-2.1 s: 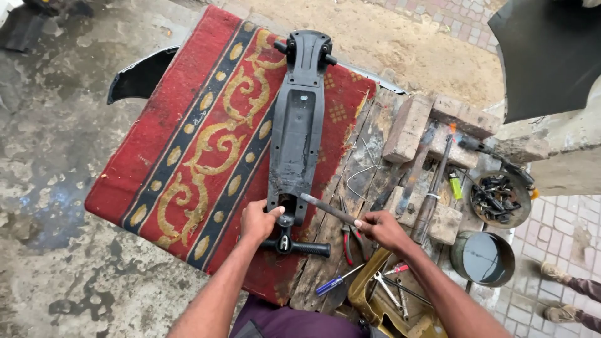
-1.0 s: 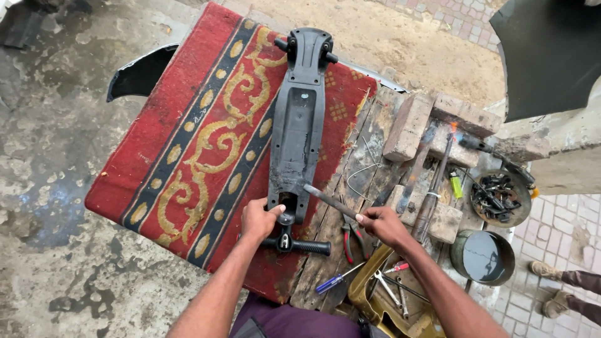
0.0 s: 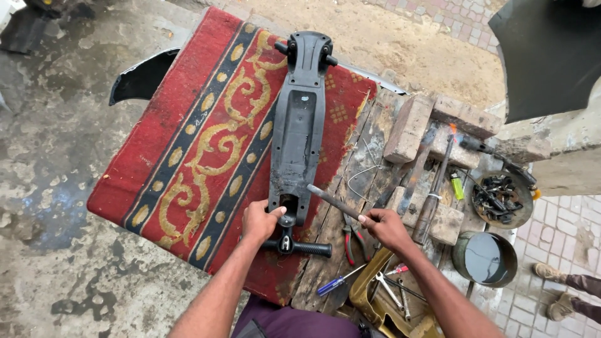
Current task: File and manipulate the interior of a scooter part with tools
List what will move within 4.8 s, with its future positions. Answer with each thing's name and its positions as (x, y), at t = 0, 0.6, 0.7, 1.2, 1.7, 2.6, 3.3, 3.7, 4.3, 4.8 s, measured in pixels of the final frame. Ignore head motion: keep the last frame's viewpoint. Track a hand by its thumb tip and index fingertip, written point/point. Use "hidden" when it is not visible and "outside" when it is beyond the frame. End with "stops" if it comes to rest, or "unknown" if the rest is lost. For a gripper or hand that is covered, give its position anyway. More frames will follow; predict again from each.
flat metal file: (339, 205) (340, 202) (340, 203) (339, 201) (336, 208) (340, 202) (333, 210) (332, 212) (331, 220) (341, 203)
right hand: (362, 220)/(363, 230) (362, 218)/(363, 225) (362, 219)/(363, 227) (362, 217)/(362, 226) (358, 222)/(359, 232) (364, 217)/(365, 226) (355, 224)/(356, 234) (354, 225)/(355, 235) (353, 233)/(356, 241) (345, 228)/(340, 238)

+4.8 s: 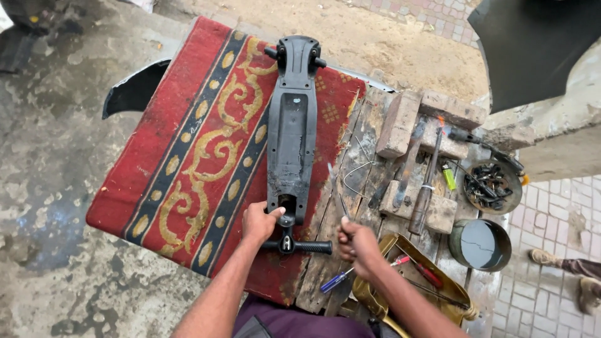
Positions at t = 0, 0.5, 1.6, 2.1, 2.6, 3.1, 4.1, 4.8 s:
flat metal file: (338, 199) (304, 216) (306, 214) (304, 223) (327, 210) (328, 205) (331, 203) (334, 208)
right hand: (344, 223)/(339, 233) (301, 236)/(297, 244) (307, 232)/(300, 240) (304, 242)/(296, 251) (339, 234)/(338, 245) (343, 226)/(347, 237) (345, 221)/(350, 232) (353, 226)/(359, 236)

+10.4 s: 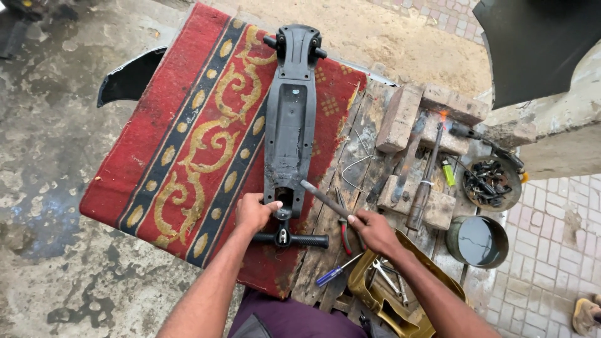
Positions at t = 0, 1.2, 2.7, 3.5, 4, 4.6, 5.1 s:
flat metal file: (331, 203) (436, 150) (426, 159) stops
right hand: (347, 222)/(353, 232) (410, 172)/(413, 184) (350, 225)/(350, 214) (305, 225)/(299, 183) (307, 239)/(288, 196) (307, 225)/(295, 187) (291, 210)/(306, 170)

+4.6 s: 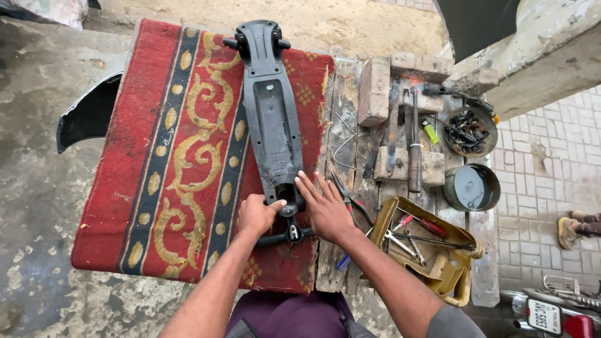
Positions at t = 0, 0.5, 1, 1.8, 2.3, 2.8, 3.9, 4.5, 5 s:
long soldering rod with wooden handle: (414, 139) (414, 139) (414, 139) (418, 137) (422, 136) (403, 143) (342, 214) (346, 203) (346, 205)
right hand: (317, 214)/(297, 180) (298, 203)/(303, 161) (378, 192)/(375, 182) (413, 179)/(425, 165) (412, 171)/(423, 159) (399, 188)/(400, 177) (354, 233)/(355, 221) (362, 226)/(365, 208) (361, 231)/(363, 213)

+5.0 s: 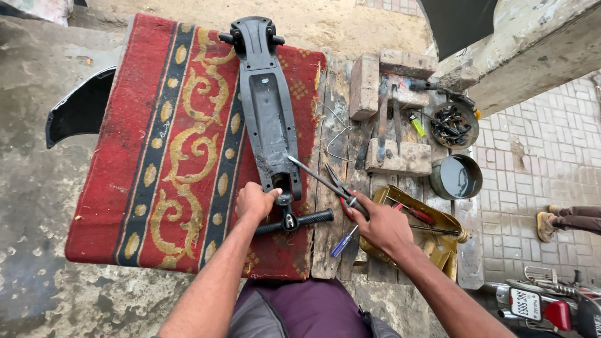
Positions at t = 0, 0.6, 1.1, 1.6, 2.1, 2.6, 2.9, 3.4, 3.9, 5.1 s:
long soldering rod with wooden handle: (337, 191) (331, 201) (331, 202) (335, 194) (337, 195) (337, 192) (331, 200) (331, 203) (328, 204) (332, 200)
right hand: (352, 214)/(353, 198) (345, 219)/(345, 209) (343, 223)/(344, 212) (348, 215)/(352, 203) (352, 216)/(355, 201) (350, 215)/(354, 199) (345, 222)/(346, 212) (343, 221)/(344, 213) (340, 223)/(342, 217) (342, 221)/(345, 212)

